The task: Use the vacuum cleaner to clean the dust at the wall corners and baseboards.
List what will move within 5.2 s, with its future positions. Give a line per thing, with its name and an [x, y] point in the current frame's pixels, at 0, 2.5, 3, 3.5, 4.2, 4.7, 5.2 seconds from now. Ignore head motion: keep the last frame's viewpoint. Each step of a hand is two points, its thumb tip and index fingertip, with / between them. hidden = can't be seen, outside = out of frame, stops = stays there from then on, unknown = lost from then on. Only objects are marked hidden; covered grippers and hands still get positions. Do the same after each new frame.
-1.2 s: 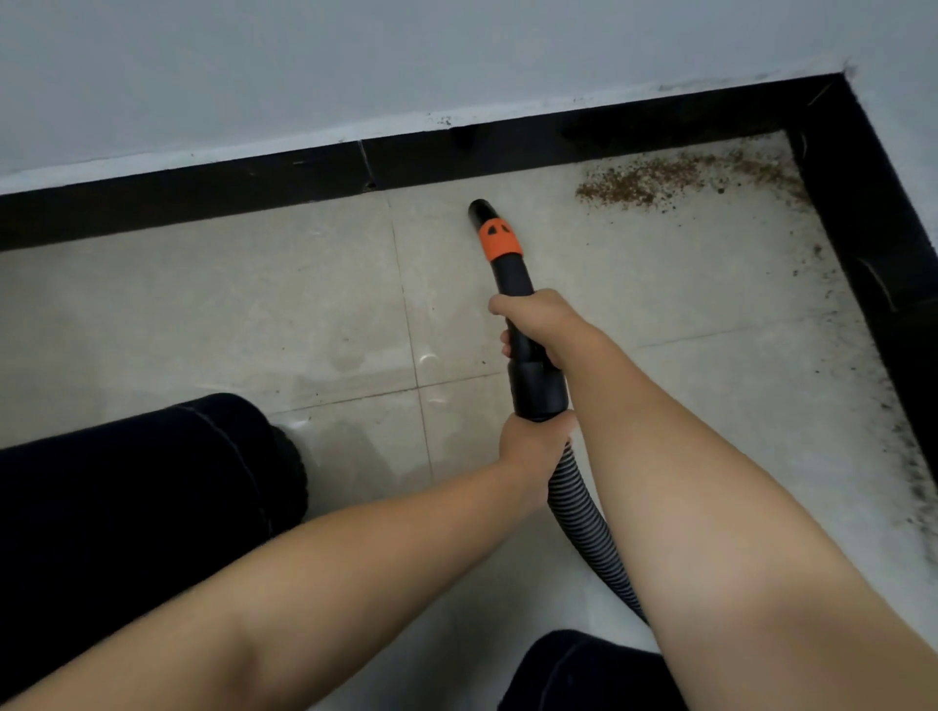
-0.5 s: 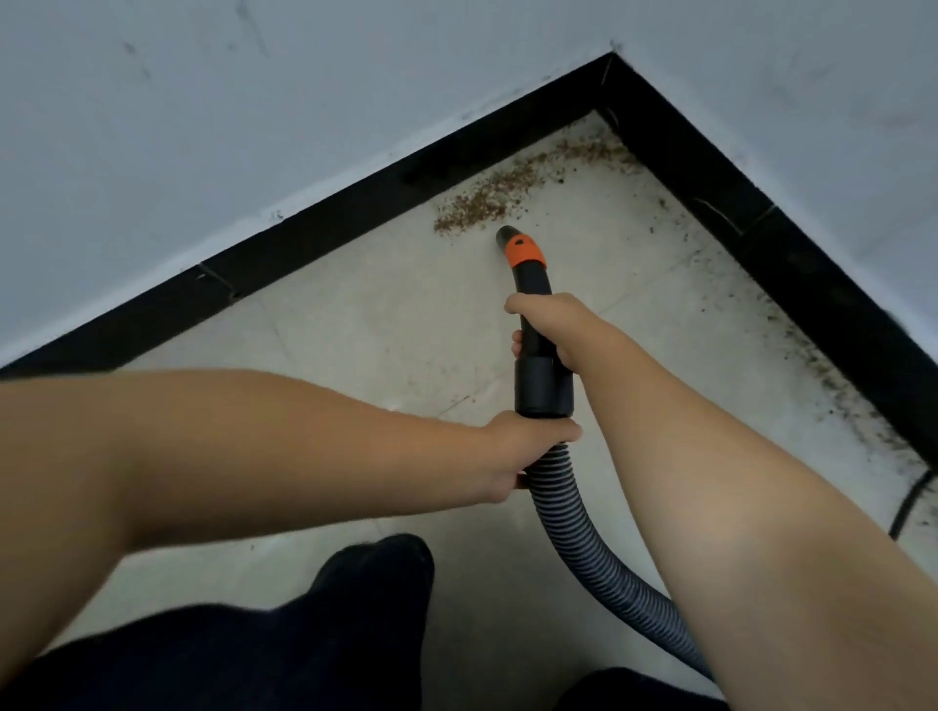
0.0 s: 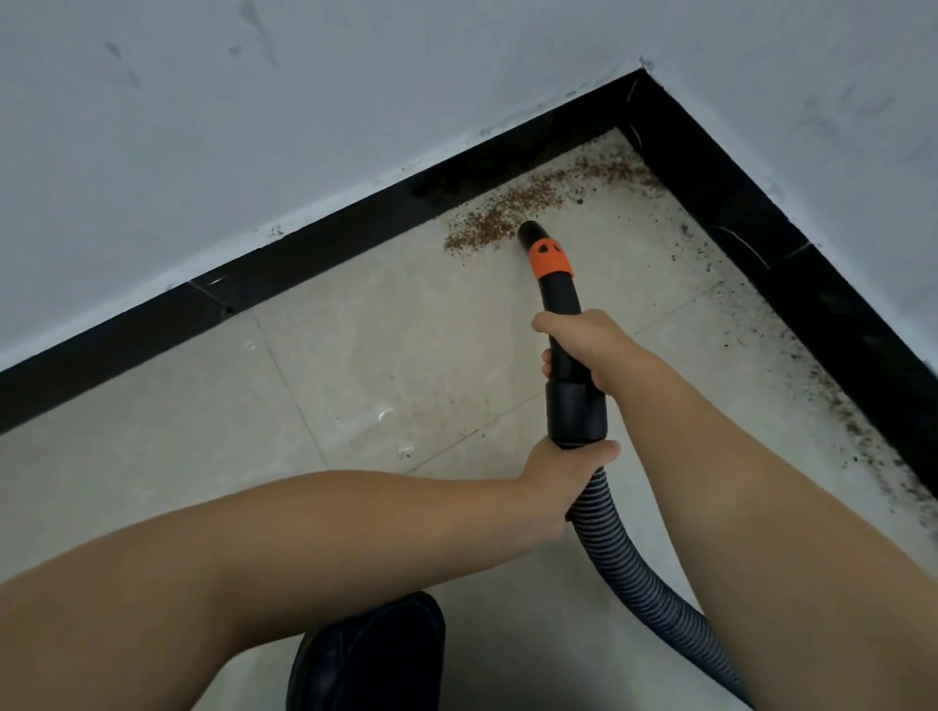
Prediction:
black vacuum hose with orange-collared handle: [576, 413] [557, 364] [508, 408] [532, 361] [506, 386] [532, 393] [648, 314]
left hand: [618, 454]/[604, 451] [591, 404]/[579, 404] unknown
right hand: [531, 328]/[546, 335] [519, 285]/[532, 292] [455, 328]/[469, 332] [501, 281]/[514, 288] [461, 308]/[471, 312] [497, 309]/[510, 317] [622, 240]/[634, 249]

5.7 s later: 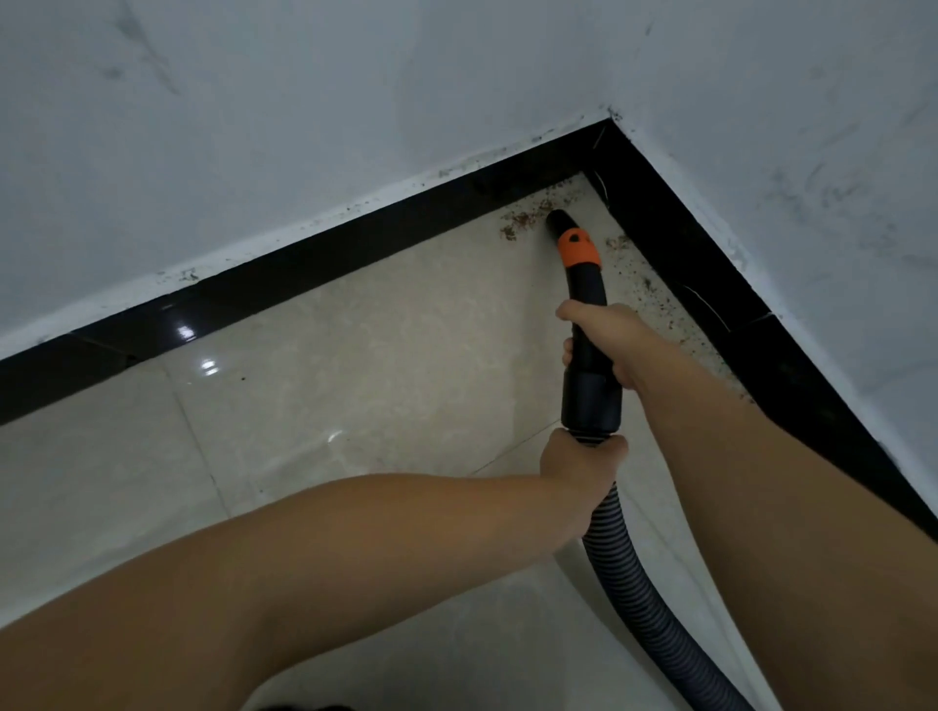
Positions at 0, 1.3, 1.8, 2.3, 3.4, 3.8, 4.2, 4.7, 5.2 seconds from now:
black vacuum hose with orange-collared handle: [591, 403] [591, 334] [510, 415] [570, 495] [482, 383] [514, 426] [541, 465] [514, 400] [544, 422]
left hand: [618, 441]/[606, 443] [613, 372]/[595, 374] [549, 455]/[541, 465] [609, 567]/[587, 565] [483, 440]/[475, 437] [524, 483]/[508, 478] [533, 529]/[524, 521] [528, 458]/[511, 455] [547, 475]/[536, 467]
right hand: [553, 315]/[567, 325] [558, 257]/[571, 263] [464, 328]/[480, 334] [558, 396]/[566, 400] [497, 297]/[506, 307] [532, 334]/[543, 342] [579, 381]/[586, 392] [532, 313]/[542, 321] [567, 335]/[576, 343]

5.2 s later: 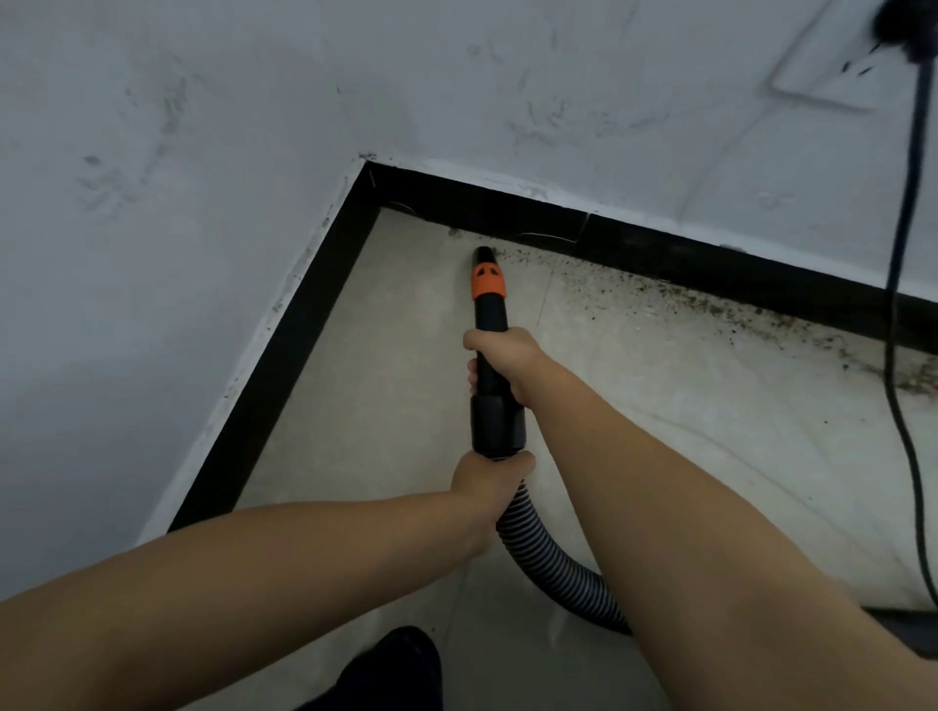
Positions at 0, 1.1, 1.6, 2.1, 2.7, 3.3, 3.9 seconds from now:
black vacuum hose with orange-collared handle: [498, 425] [461, 385] [545, 473] [668, 543] [581, 487] [655, 481] [597, 457]
left hand: [530, 462]/[520, 459] [498, 414]/[490, 418] unknown
right hand: [463, 351]/[473, 350] [416, 321]/[427, 319] [507, 389]/[518, 392] [653, 444]/[663, 451] [550, 398]/[560, 400] [656, 397]/[666, 403] [568, 373]/[581, 377]

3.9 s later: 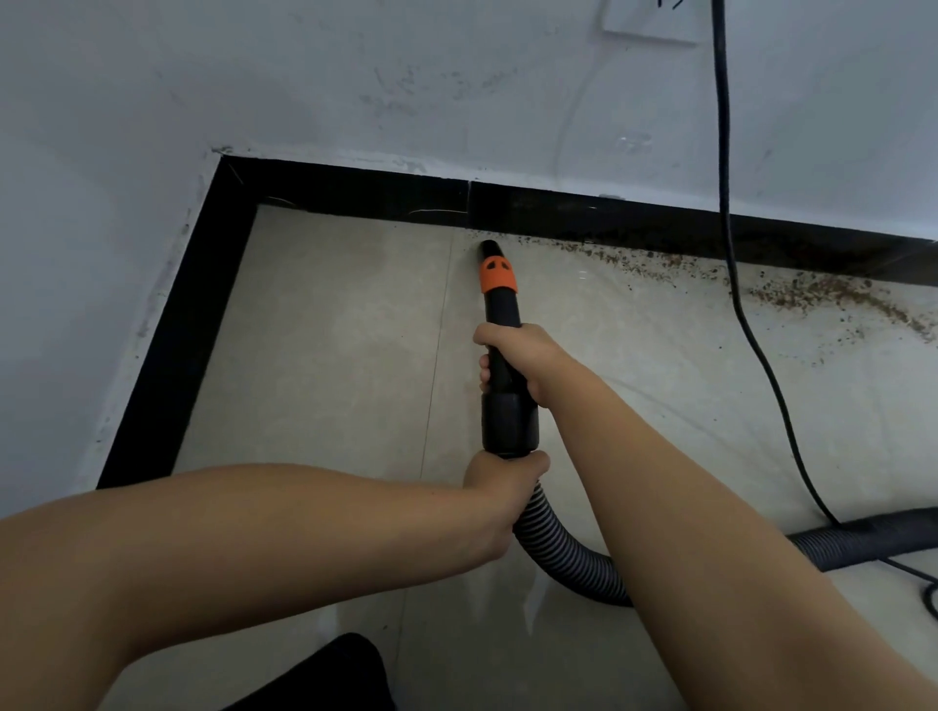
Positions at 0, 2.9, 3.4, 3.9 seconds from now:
black vacuum hose with orange-collared handle: [510, 422] [530, 432] [677, 527] [773, 557]
right hand: [471, 345]/[483, 347] [490, 352]/[501, 354] [654, 433]/[664, 438] [749, 460]/[758, 465]

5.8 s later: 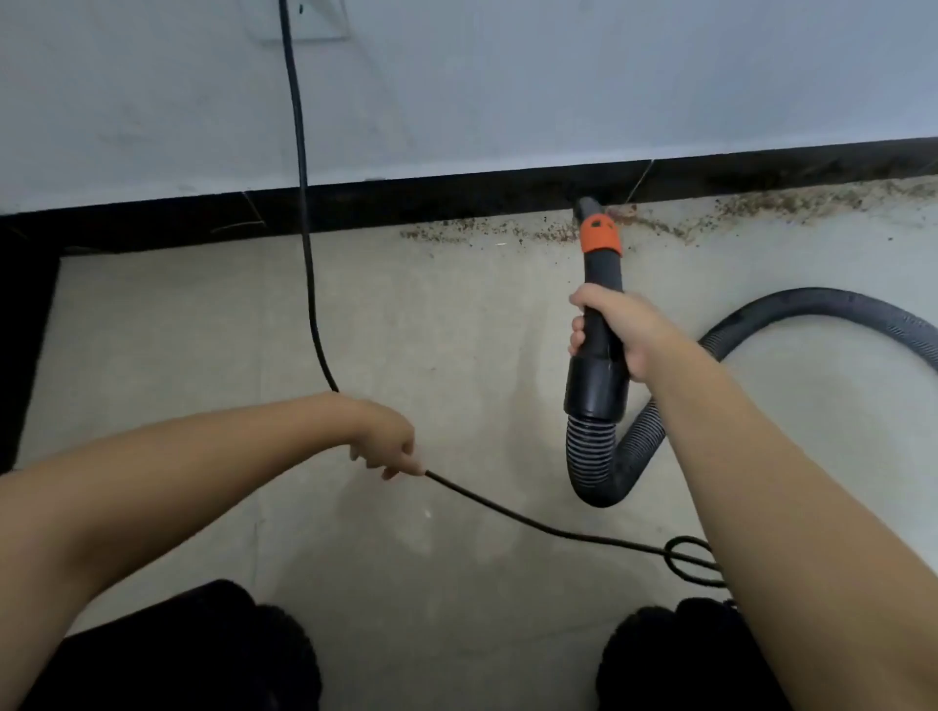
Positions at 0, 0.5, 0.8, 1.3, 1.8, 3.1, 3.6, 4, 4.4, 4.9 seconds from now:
black vacuum hose with orange-collared handle: [596, 388] [617, 509] [580, 521] [661, 499] [513, 372] [487, 367] [546, 342] [494, 356] [456, 344] [500, 338]
black power cord: [418, 468] [432, 508] stops
left hand: [426, 473]/[382, 481] [561, 514]/[535, 498] [558, 490]/[544, 497] [580, 521]/[550, 512] [543, 437]/[546, 441] [530, 394]/[525, 400] [581, 378]/[572, 380] [542, 383]/[535, 389] [500, 371]/[494, 377] [538, 371]/[528, 376]
right hand: [563, 304]/[579, 308] [523, 449]/[539, 443] [493, 456]/[506, 458] [605, 418]/[623, 423] [489, 308]/[499, 315] [439, 316]/[446, 312] [512, 287]/[520, 286] [444, 308]/[452, 304] [413, 293]/[422, 290] [469, 284]/[475, 283]

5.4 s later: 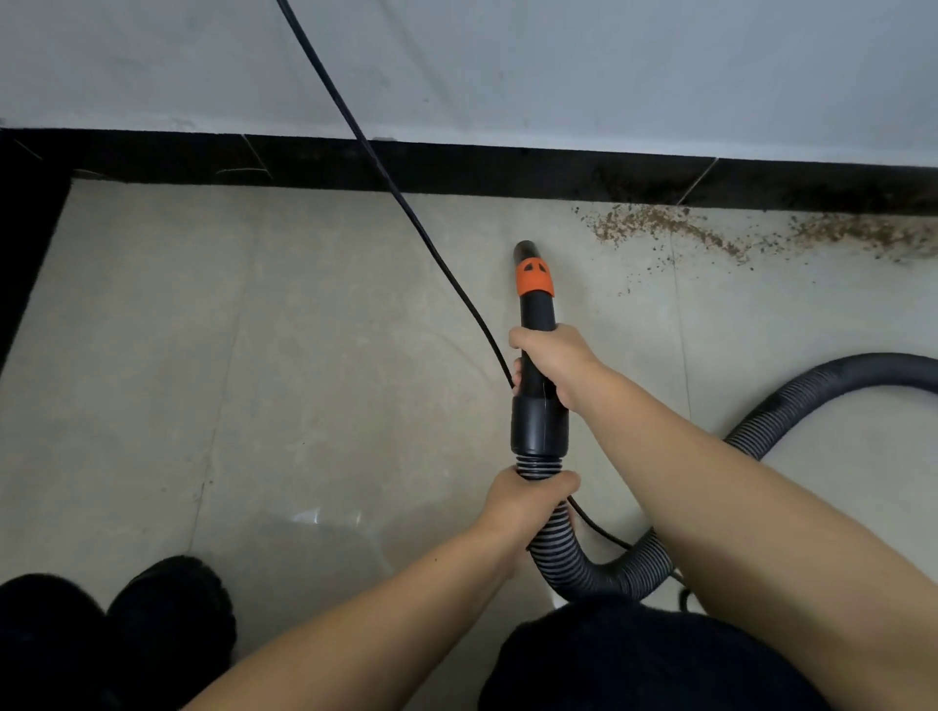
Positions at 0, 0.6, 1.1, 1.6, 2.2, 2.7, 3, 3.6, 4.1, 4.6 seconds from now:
black vacuum hose with orange-collared handle: [539, 425] [646, 487] [703, 448] [650, 431] [752, 410] [676, 413] [672, 389] [682, 371] [687, 433] [625, 390]
left hand: [576, 483]/[567, 487] [686, 559]/[672, 560] [737, 520]/[717, 516] [697, 493]/[683, 496] [781, 476]/[765, 474] [721, 475]/[709, 478] [704, 454]/[690, 454] [707, 431]/[695, 435] [726, 497]/[708, 498] [662, 446]/[652, 449]
right hand: [508, 347]/[520, 346] [614, 403]/[628, 403] [687, 369]/[697, 373] [610, 352]/[622, 353] [733, 336]/[741, 341] [632, 335]/[643, 338] [648, 313]/[659, 317] [665, 299]/[674, 304] [652, 350]/[664, 353] [587, 316]/[598, 317]

